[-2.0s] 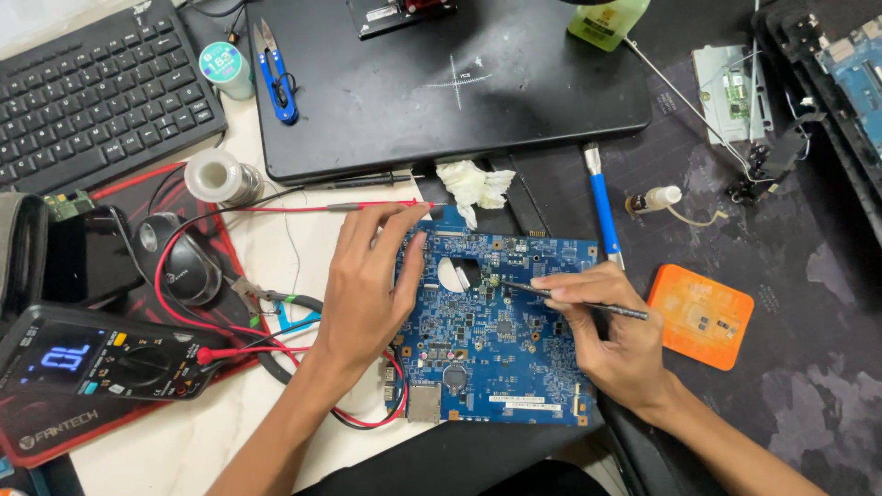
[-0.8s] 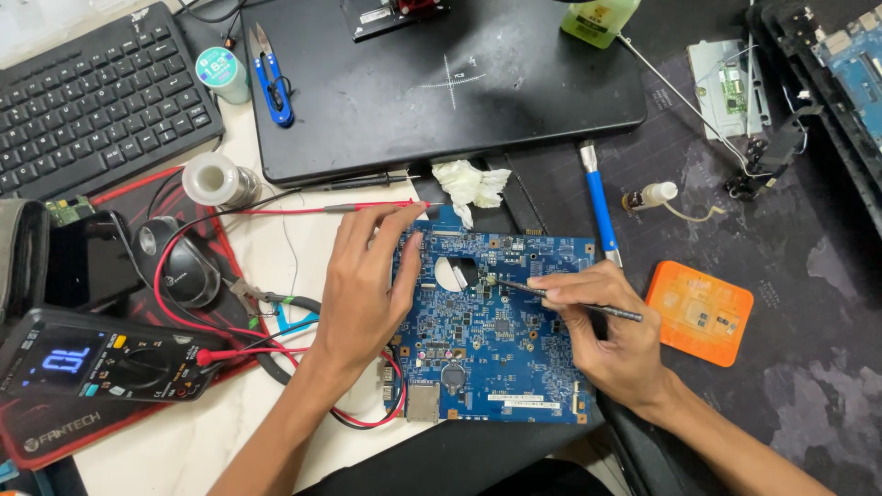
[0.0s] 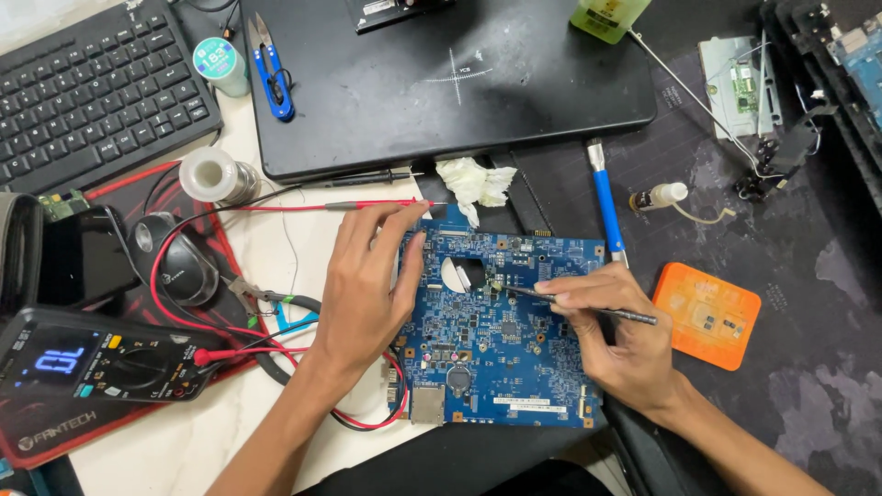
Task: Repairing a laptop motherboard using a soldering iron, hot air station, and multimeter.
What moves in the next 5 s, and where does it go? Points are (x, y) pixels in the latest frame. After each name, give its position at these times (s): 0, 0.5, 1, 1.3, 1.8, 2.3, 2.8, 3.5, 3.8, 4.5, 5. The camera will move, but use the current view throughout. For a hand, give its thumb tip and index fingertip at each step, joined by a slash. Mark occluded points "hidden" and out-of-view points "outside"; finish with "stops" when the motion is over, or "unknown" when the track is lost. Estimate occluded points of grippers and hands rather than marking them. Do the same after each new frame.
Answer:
metal tweezers: (582, 303) (587, 302) (578, 292) (579, 288) (571, 291) (582, 287) (569, 288) (582, 282) (572, 299) (591, 273) (588, 267)
right hand: (560, 306)/(567, 301) (566, 303)/(571, 299) (559, 291)/(567, 285) (558, 292)/(565, 286) (553, 296)/(559, 292) (558, 295)/(567, 288) (549, 296)/(557, 291) (562, 289)/(571, 281) (556, 302)/(563, 295) (570, 287)/(578, 276) (570, 281)/(576, 269)

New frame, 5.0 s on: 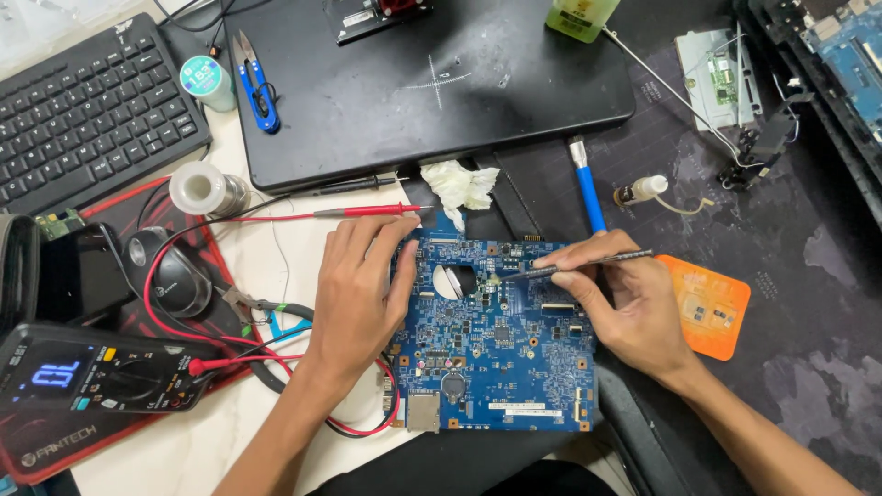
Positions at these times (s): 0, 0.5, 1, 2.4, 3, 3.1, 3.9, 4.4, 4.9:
metal tweezers: (576, 266) (580, 266) (565, 254) (574, 252) (557, 268) (559, 268) (603, 245) (693, 201) (726, 229)
small yellowish cotton wad: (493, 281) (495, 283) (492, 297) (489, 285) (479, 294) (481, 292) (516, 266) (569, 203) (564, 210)
right hand: (559, 281)/(564, 268) (565, 282)/(568, 268) (556, 266)/(557, 248) (561, 262)/(561, 249) (545, 280)/(542, 269) (548, 279)/(546, 268) (581, 260)/(582, 241) (661, 212)/(683, 180) (731, 249)/(731, 216)

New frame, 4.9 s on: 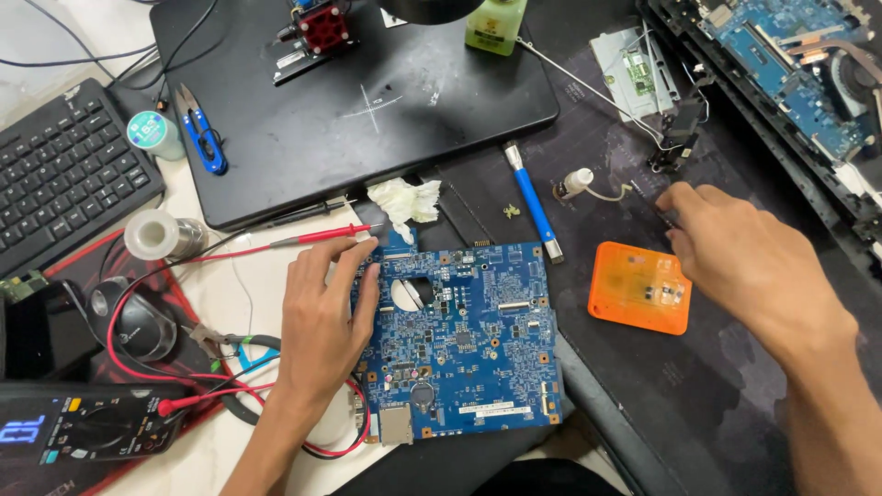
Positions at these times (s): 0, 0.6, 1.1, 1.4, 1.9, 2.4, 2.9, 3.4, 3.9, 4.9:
metal tweezers: (664, 216) (659, 235) stops
crumpled white tissue: (404, 203) (401, 202) (420, 198) (421, 234) (417, 236) (410, 246) (436, 247) (433, 261) (413, 264) (425, 194)
blue laptop motherboard: (456, 340) (456, 340) (447, 333) (445, 325) stops
left hand: (373, 269)/(369, 241) (387, 279)/(373, 253) (392, 282)/(353, 261) (384, 275)/(341, 256) (382, 277)/(342, 261) (382, 277)/(341, 261) (383, 276)/(342, 260) (383, 276)/(343, 262) (380, 278)/(345, 262) (381, 281)/(355, 250)
right hand: (674, 235)/(670, 204) (410, 254)/(407, 218) (455, 225)/(448, 205) (449, 272)/(440, 254) (459, 331)/(419, 284) (428, 289)/(419, 249) (442, 285)/(431, 263) (445, 296)/(434, 279) (425, 308)/(415, 291) (469, 290)/(449, 246)

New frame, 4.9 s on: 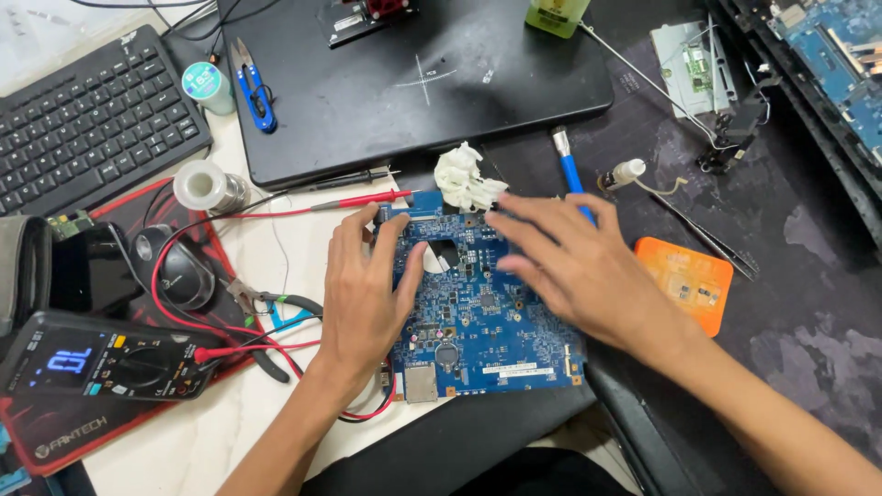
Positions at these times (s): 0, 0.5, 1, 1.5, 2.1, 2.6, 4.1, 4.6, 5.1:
red multimeter probe: (364, 201) (364, 201) (349, 202) (453, 207) (602, 214) (667, 344) (624, 294) stops
black multimeter probe: (345, 179) (345, 179) (345, 179) (334, 189) (605, 291) (690, 427) (722, 345) (710, 341) (710, 340)
left hand: (422, 249)/(401, 217) (421, 251)/(405, 225) (319, 215)/(279, 176) (319, 202)/(291, 171) (276, 241)/(288, 230) (653, 389)/(703, 348) (657, 297)/(657, 283) stops
right hand: (509, 263)/(494, 218) (506, 297)/(504, 231) (381, 219)/(363, 184) (361, 197)/(348, 172) (603, 255)/(590, 237) (673, 401)/(689, 382) (699, 337)/(717, 335) (685, 334)/(706, 331) (685, 334)/(705, 331)

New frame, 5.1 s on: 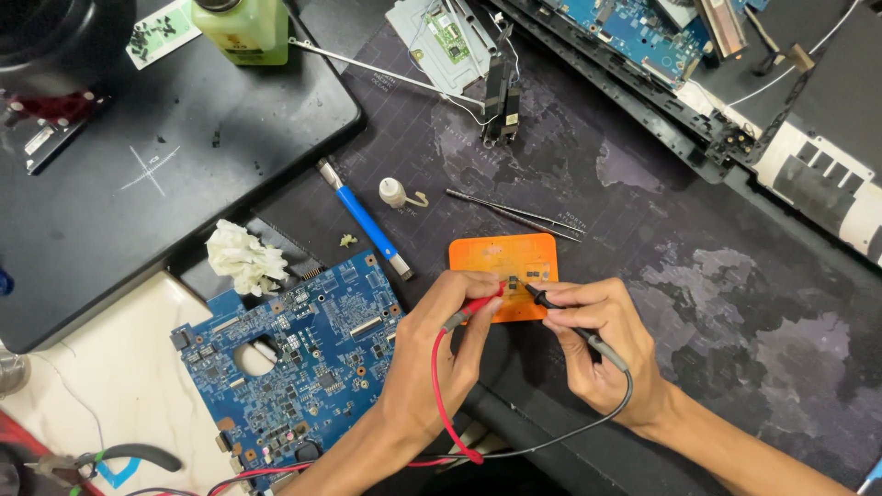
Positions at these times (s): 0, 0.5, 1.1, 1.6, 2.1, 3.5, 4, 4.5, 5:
red multimeter probe: (471, 309) (472, 306) (483, 310) (495, 324) (490, 321) (491, 322) (492, 322) (496, 321) (494, 315)
black multimeter probe: (568, 320) (559, 335) (571, 318) stops
left hand: (495, 305)/(488, 291) (496, 303)/(490, 288) (506, 311)/(501, 291) (513, 321)/(508, 305) (506, 316)/(501, 300) (507, 317)/(504, 303) (508, 318)/(503, 302) (512, 318)/(508, 291) (508, 314)/(506, 288)

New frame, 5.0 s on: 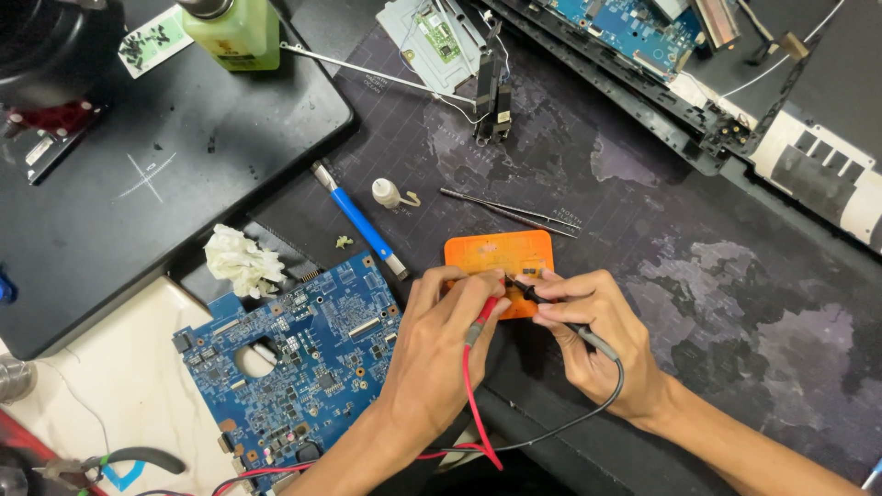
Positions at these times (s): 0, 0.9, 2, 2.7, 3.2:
red multimeter probe: (487, 311) (484, 318) (483, 325) stops
left hand: (502, 310)/(498, 284) (488, 320)/(500, 289) stops

